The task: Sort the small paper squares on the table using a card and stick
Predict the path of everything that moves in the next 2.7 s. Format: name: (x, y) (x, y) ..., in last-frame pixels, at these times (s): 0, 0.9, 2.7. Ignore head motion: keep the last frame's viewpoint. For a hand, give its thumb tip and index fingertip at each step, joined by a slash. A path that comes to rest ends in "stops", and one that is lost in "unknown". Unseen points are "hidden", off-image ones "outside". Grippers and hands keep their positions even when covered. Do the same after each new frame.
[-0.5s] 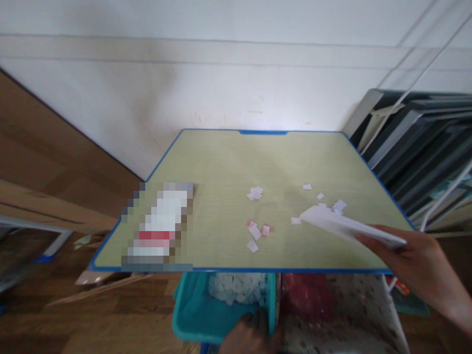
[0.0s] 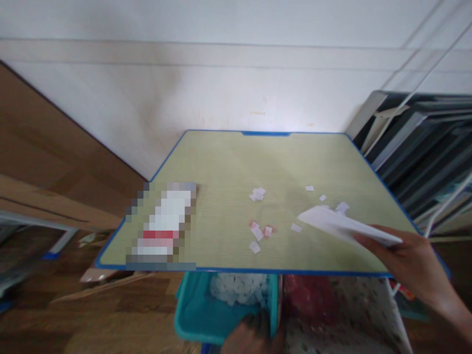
white plastic scraper card: (345, 226) (312, 225) (300, 200)
right hand: (354, 235)/(345, 236) (320, 236)/(310, 233) (308, 208)/(308, 216)

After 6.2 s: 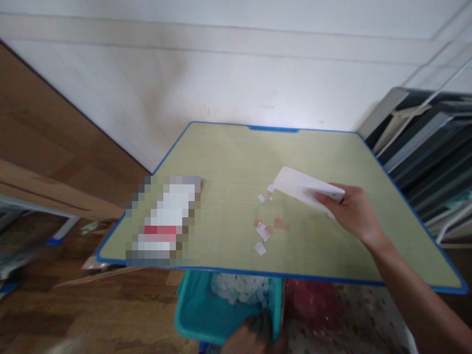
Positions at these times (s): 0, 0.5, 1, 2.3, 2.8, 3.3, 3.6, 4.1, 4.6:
white plastic scraper card: (307, 189) (319, 187) (311, 209) (305, 195) (305, 198) (313, 187) (301, 192) (299, 210) (319, 227)
bunch of pink paper squares: (280, 224) (280, 224) (278, 224) (278, 225) (278, 225) (278, 225) (278, 225) (278, 225) (291, 246)
small bunch of white paper squares: (271, 190) (282, 188) (295, 185) stops
right hand: (314, 195)/(315, 203) (324, 193)/(326, 202) (319, 211)/(313, 213) (311, 198)/(311, 204) (312, 202)/(310, 208) (321, 192)/(324, 202) (309, 198)/(305, 200) (307, 214)/(295, 213) (339, 237)/(317, 228)

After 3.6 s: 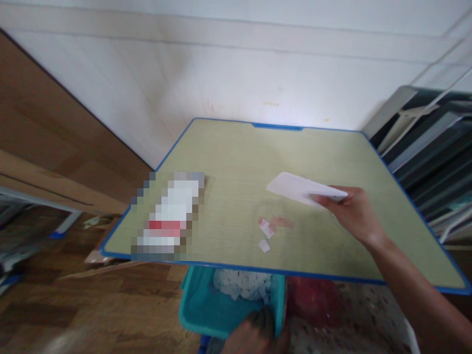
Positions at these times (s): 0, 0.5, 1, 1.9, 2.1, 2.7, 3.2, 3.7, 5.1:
white plastic scraper card: (305, 190) (303, 208) (324, 225) (321, 222) (328, 211) (337, 209) (340, 214) (327, 201) (346, 201)
bunch of pink paper squares: (282, 222) (282, 222) (295, 244) stops
right hand: (313, 196)/(308, 199) (311, 212)/(298, 211) (344, 235)/(322, 226) (335, 228)/(316, 226) (340, 221)/(326, 219) (346, 218)/(341, 223) (349, 220)/(347, 227) (337, 210)/(330, 214) (348, 204)/(337, 202)

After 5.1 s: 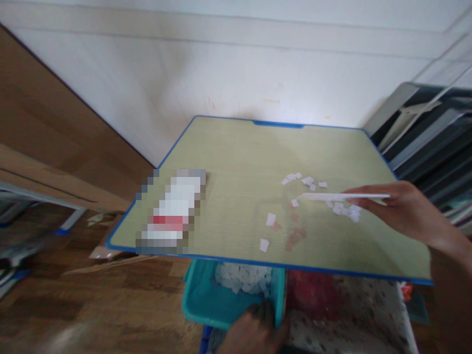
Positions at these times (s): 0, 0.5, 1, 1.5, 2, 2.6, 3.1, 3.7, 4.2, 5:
white plastic scraper card: (345, 197) (346, 196) (345, 199) (345, 190) (344, 197) (335, 190) (318, 209) (325, 228) (313, 218) (287, 237)
white paper square: (264, 245) (264, 245) (264, 245) (264, 245) (264, 245) (264, 245) (264, 245) (264, 245) (264, 245) (251, 244)
bunch of pink paper squares: (295, 237) (295, 237) (295, 237) (295, 237) (295, 237) (295, 237) (295, 237) (296, 247) stops
right hand: (347, 199)/(337, 198) (355, 204)/(346, 203) (353, 202)/(343, 203) (354, 197)/(347, 194) (352, 204)/(347, 206) (342, 200)/(343, 208) (327, 215)/(320, 216) (338, 232)/(320, 229) (325, 223)/(308, 220) (306, 231)/(288, 232)

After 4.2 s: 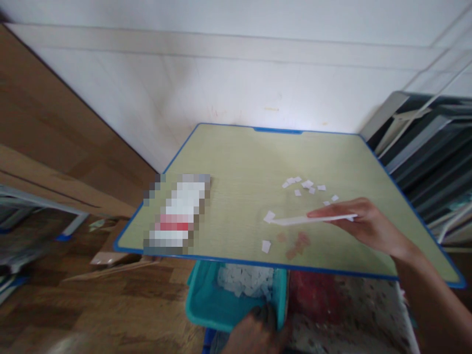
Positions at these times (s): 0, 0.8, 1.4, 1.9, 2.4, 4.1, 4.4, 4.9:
white plastic scraper card: (313, 219) (288, 237) (287, 229) (310, 237) (356, 206) (392, 205) (320, 195) (314, 169)
white paper square: (266, 246) (254, 244) (251, 241) stops
small bunch of white paper squares: (300, 183) (300, 183) (300, 183) (300, 183) (300, 183) (300, 183) (285, 186) (251, 200)
bunch of white paper squares: (343, 210) (343, 210) (343, 210) (343, 210) (343, 210) (343, 210) (306, 210) (268, 222)
left hand: (280, 338)/(288, 325) (279, 336)/(287, 323) (278, 336)/(287, 325) (275, 334)/(289, 319) (272, 333)/(286, 319) (270, 329)/(283, 315) (274, 332)/(286, 317) (282, 330)/(288, 321)
right hand: (323, 224)/(308, 221) (306, 231)/(289, 232) (298, 220)/(289, 227) (320, 225)/(312, 233) (366, 216)/(365, 215) (397, 211)/(397, 209) (323, 201)/(322, 201) (318, 164)/(316, 163)

